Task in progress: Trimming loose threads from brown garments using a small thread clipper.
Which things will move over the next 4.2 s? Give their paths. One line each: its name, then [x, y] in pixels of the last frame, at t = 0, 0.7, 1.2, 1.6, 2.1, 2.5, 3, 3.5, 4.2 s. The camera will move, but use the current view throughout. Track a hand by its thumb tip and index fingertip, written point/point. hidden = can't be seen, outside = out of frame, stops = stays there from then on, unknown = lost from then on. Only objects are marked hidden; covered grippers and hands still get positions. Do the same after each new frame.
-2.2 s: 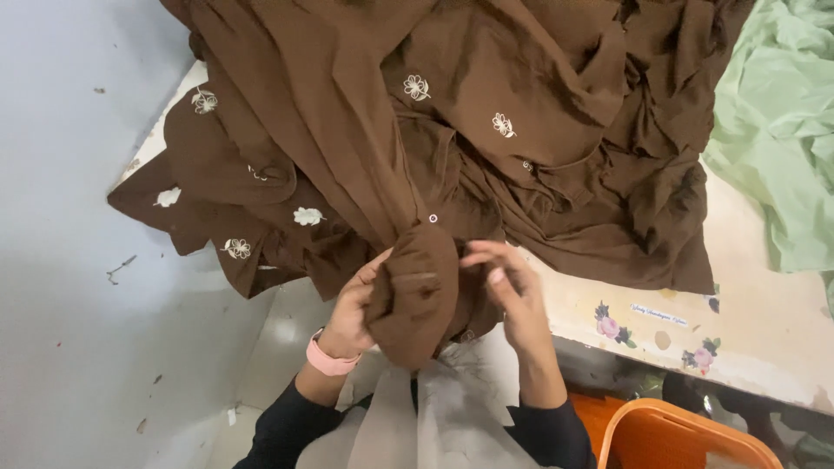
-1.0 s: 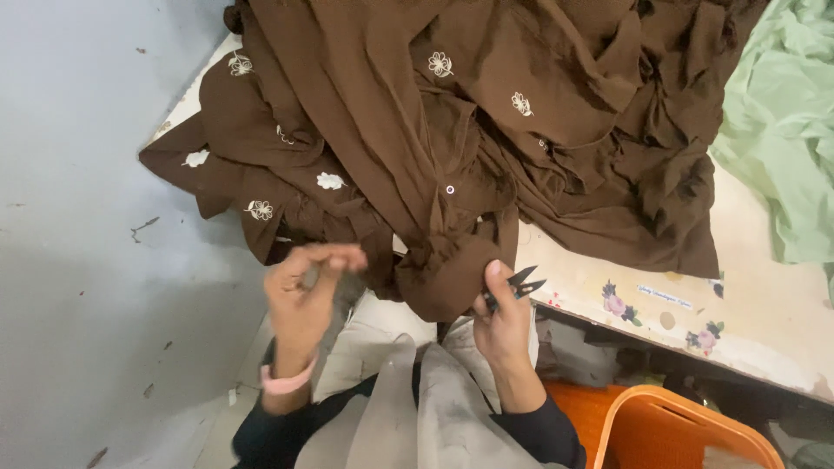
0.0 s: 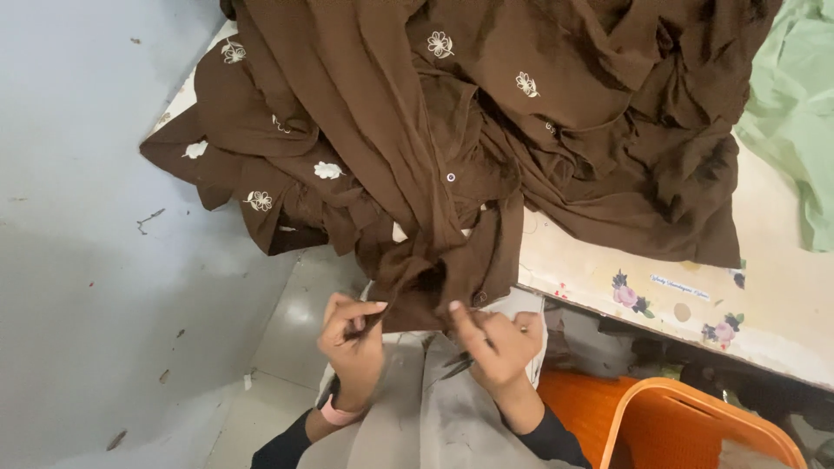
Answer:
brown embroidered shirt: [424, 104] [436, 103] [434, 91] [429, 69] [432, 59] [429, 74] [485, 103] [490, 94] [486, 100]
black and teal thread clipper: [463, 361] [460, 379] [468, 379] [473, 358] [493, 323] [586, 301] [595, 285] [603, 267] [553, 271]
left hand: [382, 304]/[383, 309] [422, 279]/[426, 276] [461, 308]/[464, 322] [458, 319]/[468, 313] [451, 286]/[459, 292] [498, 285]/[474, 253] [446, 243]/[430, 208] [431, 183]/[430, 152] [490, 232]/[477, 207]
right hand: [483, 316]/[457, 301] [463, 323]/[460, 335] [473, 327]/[472, 340] [495, 314]/[483, 319] [484, 308]/[454, 278] [574, 295]/[581, 266] [700, 183]/[687, 168] [564, 251]/[565, 233] [519, 250]/[524, 242]

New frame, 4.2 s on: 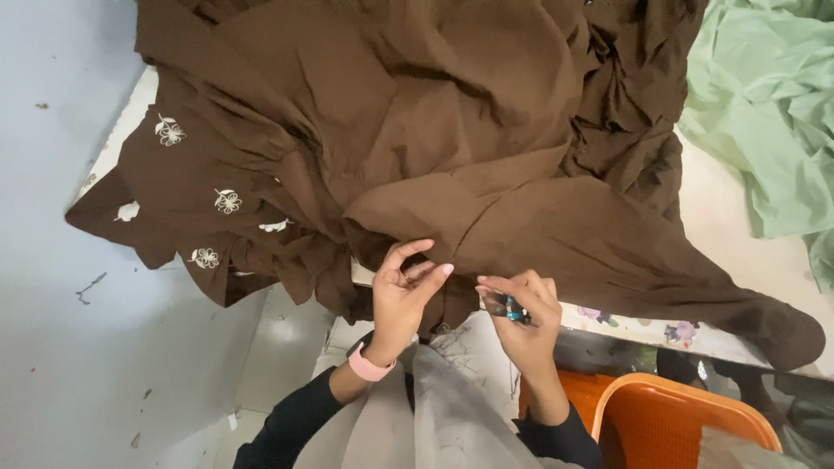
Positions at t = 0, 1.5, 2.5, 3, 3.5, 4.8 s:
brown embroidered shirt: [424, 137] [425, 172] [489, 181] [487, 189] stops
black and teal thread clipper: [511, 309] [505, 291] [439, 282] [643, 272] [517, 276] [551, 286]
left hand: [446, 270]/[430, 243] [461, 418]/[476, 397] [305, 257]/[291, 257] [248, 192]/[260, 162] [336, 223]/[345, 187] [378, 290]/[370, 290]
right hand: [476, 289]/[479, 281] [478, 285]/[510, 252] [433, 272]/[407, 251] [640, 288]/[620, 244] [478, 243]/[473, 236] [521, 247]/[512, 260]

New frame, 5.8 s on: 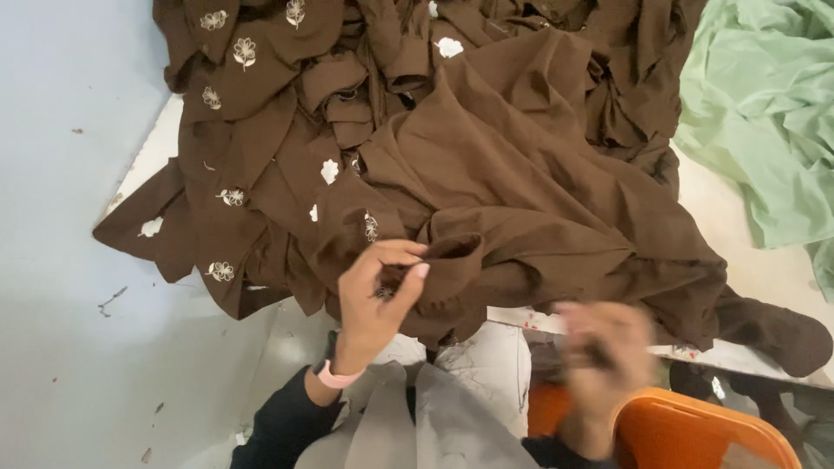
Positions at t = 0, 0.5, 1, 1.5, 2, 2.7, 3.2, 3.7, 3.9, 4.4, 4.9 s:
brown embroidered shirt: [508, 202] [510, 202] [479, 202] [478, 209] [408, 215] [428, 174] [432, 178] [431, 185] [428, 183] [420, 181] [420, 183]
black and teal thread clipper: [599, 354] [566, 290] [684, 307] [670, 331] [619, 320] [537, 303] [599, 315] [474, 250] [451, 250] [450, 253] [442, 253]
left hand: [423, 265]/[418, 263] [449, 302]/[443, 293] [158, 182]/[154, 172] [379, 275]/[389, 264] [54, 115]/[55, 108] [400, 248]/[401, 234] [428, 189]/[431, 184] [406, 218]/[418, 225] [404, 223]/[415, 232] stops
right hand: [570, 316]/[568, 330] [524, 264]/[517, 258] [661, 266]/[644, 285] [641, 329]/[710, 290] [781, 299]/[781, 283] [498, 293]/[522, 280] [556, 290]/[558, 281] [462, 258]/[466, 241] [441, 259]/[447, 240] [440, 255]/[445, 244] [433, 256]/[438, 245]

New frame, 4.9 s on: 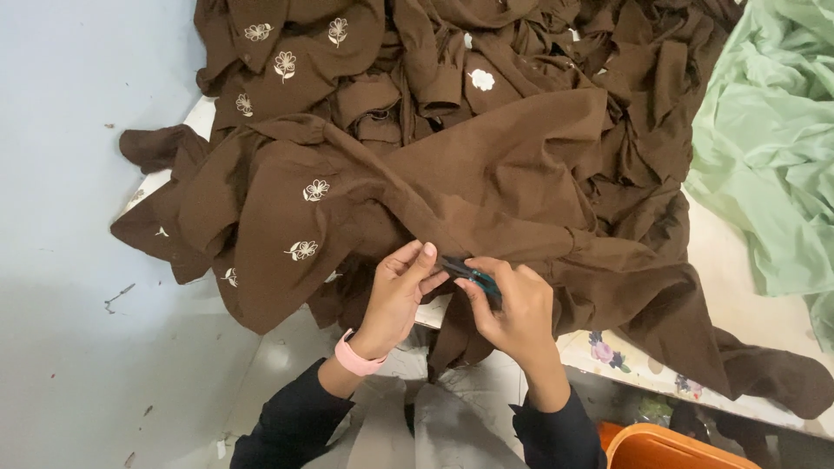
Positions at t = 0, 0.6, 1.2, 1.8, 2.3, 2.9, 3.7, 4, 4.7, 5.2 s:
brown embroidered shirt: [456, 206] [458, 209] [471, 215] [481, 226] [473, 224] [465, 220] stops
black and teal thread clipper: [473, 276] [555, 282] [576, 353] [535, 365] [545, 378] [532, 356] [537, 352] [528, 383] [509, 330] [522, 329]
left hand: [432, 246]/[442, 256] [455, 265]/[443, 258] [498, 323]/[508, 273] [503, 348]/[524, 296] [494, 351]/[506, 290] [482, 330]/[485, 273] [474, 330]/[475, 275] [468, 318]/[466, 259] [473, 324]/[474, 263] [475, 319]/[482, 295]
right hand: [464, 278]/[470, 268] [537, 271]/[568, 253] [554, 345]/[582, 327] [526, 369]/[538, 357] [520, 368]/[541, 354] [516, 355]/[532, 341] [510, 346]/[539, 330] [519, 355]/[510, 354] [513, 327]/[514, 320] [503, 317]/[500, 320]

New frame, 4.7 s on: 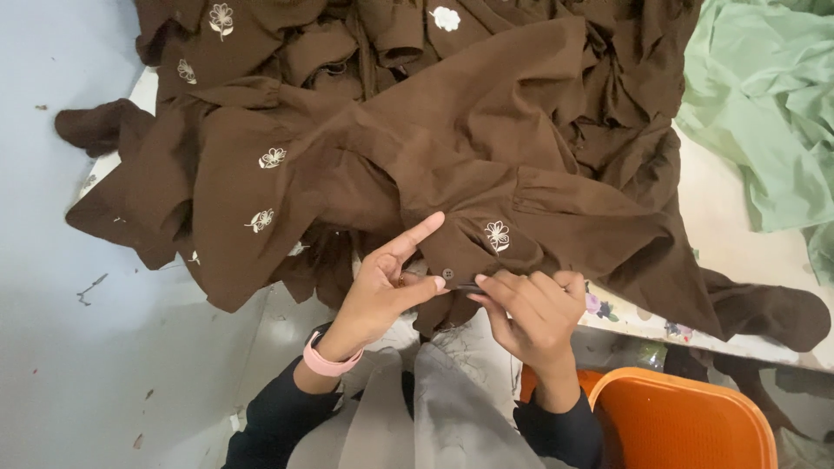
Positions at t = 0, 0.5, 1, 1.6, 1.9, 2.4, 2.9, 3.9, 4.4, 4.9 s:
black and teal thread clipper: [474, 289] [492, 286] [508, 273] [506, 283] [517, 292] [510, 301] [533, 325] [675, 195] [657, 214] [494, 255]
left hand: [439, 285]/[437, 222] [438, 281]/[444, 254] [447, 272]/[454, 273] [459, 288]/[455, 276] [438, 276]/[460, 290] [456, 296]/[467, 307] [445, 260]/[445, 258] [408, 206]/[402, 178] [466, 240]/[434, 251] [455, 246]/[428, 253]
right hand: [478, 285]/[478, 278] [472, 276]/[469, 280] [485, 274]/[500, 256] [484, 278]/[492, 270] [497, 292]/[512, 286] [487, 293]/[503, 296] [532, 320]/[514, 309] [645, 167]/[643, 195] [630, 183]/[632, 199] [479, 253]/[491, 241]

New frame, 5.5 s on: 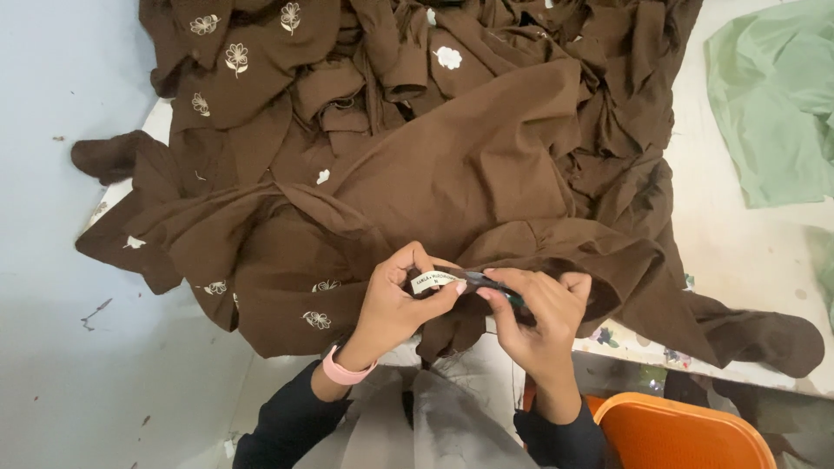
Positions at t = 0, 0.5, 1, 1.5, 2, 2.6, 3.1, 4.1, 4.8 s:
brown embroidered shirt: [430, 211] [427, 212] [428, 214] [426, 213] [424, 215] [425, 214] [425, 213] [408, 156] [417, 169]
black and teal thread clipper: [490, 285] [521, 290] [522, 293] [491, 299] [475, 275] [465, 285] [465, 293] [620, 335] hidden
left hand: [463, 289]/[437, 291] [464, 302]/[440, 256] [445, 305]/[422, 297] [444, 312]/[415, 305] [444, 299]/[416, 295] [440, 293]/[412, 293] [436, 293]/[412, 296] [298, 40]/[252, 13] [353, 127]/[291, 124]
right hand: [482, 284]/[486, 277] [484, 280]/[491, 281] [485, 280]/[491, 273] [468, 281]/[456, 292] [471, 261]/[453, 243] [449, 280]/[448, 253] [443, 295]/[454, 284] [575, 320]/[599, 304] [547, 281]/[560, 231]

